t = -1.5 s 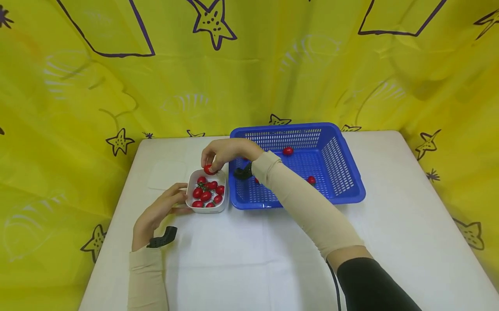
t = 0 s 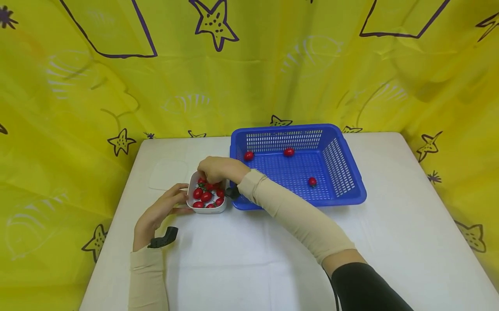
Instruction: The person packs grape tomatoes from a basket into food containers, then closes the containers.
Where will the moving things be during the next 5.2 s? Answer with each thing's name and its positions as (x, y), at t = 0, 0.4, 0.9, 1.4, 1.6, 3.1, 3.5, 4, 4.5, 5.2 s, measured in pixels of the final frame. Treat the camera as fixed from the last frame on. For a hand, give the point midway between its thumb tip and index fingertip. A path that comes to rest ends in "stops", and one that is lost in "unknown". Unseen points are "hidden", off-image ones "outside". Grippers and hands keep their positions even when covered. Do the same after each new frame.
red grape tomato: (249, 156) (249, 156) (249, 156) (249, 156) (249, 156) (249, 156) (247, 156) (247, 159) (244, 159) (236, 153)
right hand: (211, 181) (215, 186) (213, 189) (213, 184) (218, 181) (257, 155) (253, 155) (249, 157) (247, 156) (238, 149)

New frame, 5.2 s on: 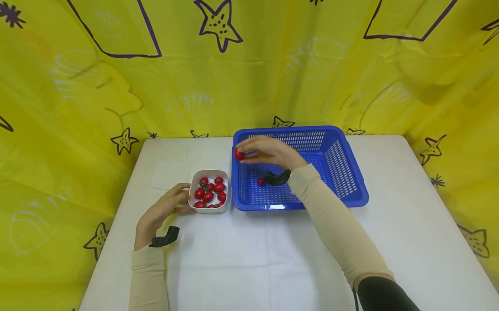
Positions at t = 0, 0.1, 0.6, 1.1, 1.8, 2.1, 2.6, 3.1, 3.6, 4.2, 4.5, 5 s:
red grape tomato: (239, 154) (236, 155) (222, 161) (208, 176) (210, 192) (211, 195) (213, 201) stops
right hand: (240, 149) (238, 150) (222, 159) (207, 173) (207, 190) (209, 195) (213, 198) (214, 197) (215, 195) (213, 195) (212, 193) (220, 186)

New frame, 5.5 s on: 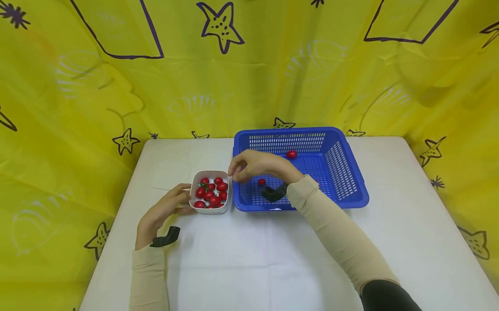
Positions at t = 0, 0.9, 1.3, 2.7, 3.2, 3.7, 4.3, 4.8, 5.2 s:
red grape tomato: (262, 182) (262, 182) (261, 182) (257, 169) (248, 164) (229, 161) (208, 172) (201, 191) (200, 193)
right hand: (235, 179) (265, 181) (266, 184) (259, 167) (250, 161) (231, 158) (208, 171) (203, 189) (202, 194)

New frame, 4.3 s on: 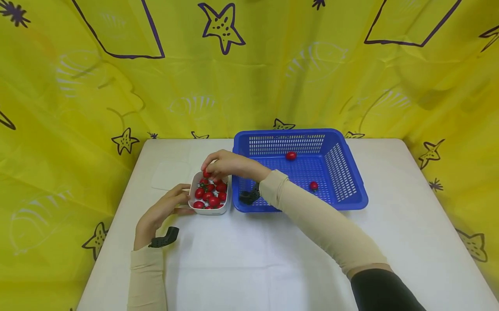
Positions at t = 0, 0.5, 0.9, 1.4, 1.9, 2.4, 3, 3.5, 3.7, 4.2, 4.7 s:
red grape tomato: (207, 173) (200, 191) stops
right hand: (208, 171) (202, 190) (201, 194) (203, 196) (203, 195) (205, 191) (226, 179) (254, 175) (270, 173) (299, 175) (313, 180)

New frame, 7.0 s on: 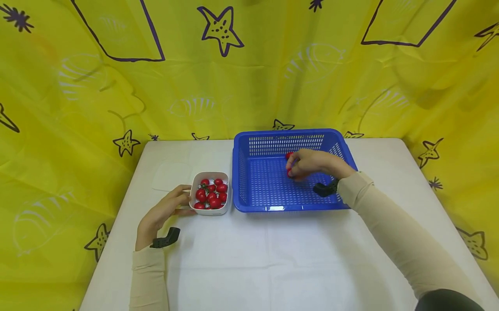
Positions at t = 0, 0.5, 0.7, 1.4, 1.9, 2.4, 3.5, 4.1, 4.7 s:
red grape tomato: (291, 173) (270, 168) (260, 165) (222, 167) (209, 179) hidden hidden (215, 190) (215, 190)
right hand: (293, 175) (272, 171) (262, 167) (225, 168) (211, 180) (215, 186) (216, 187) (218, 180) (234, 163)

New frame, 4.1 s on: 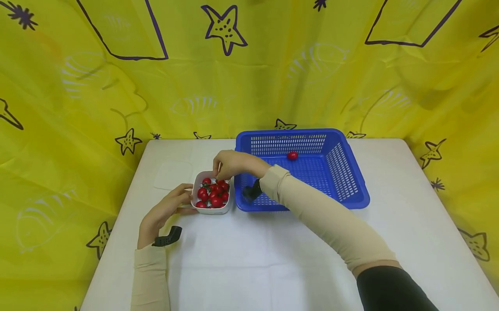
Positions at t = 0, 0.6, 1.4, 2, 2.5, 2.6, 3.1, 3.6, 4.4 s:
red grape tomato: (292, 155) (292, 155) (292, 155) (292, 155) (296, 158) (297, 158) (297, 162) (291, 162) (257, 162)
right hand: (221, 179) (237, 162) (275, 154) (290, 154) (295, 160) (296, 161) (300, 164) (293, 165) (258, 166)

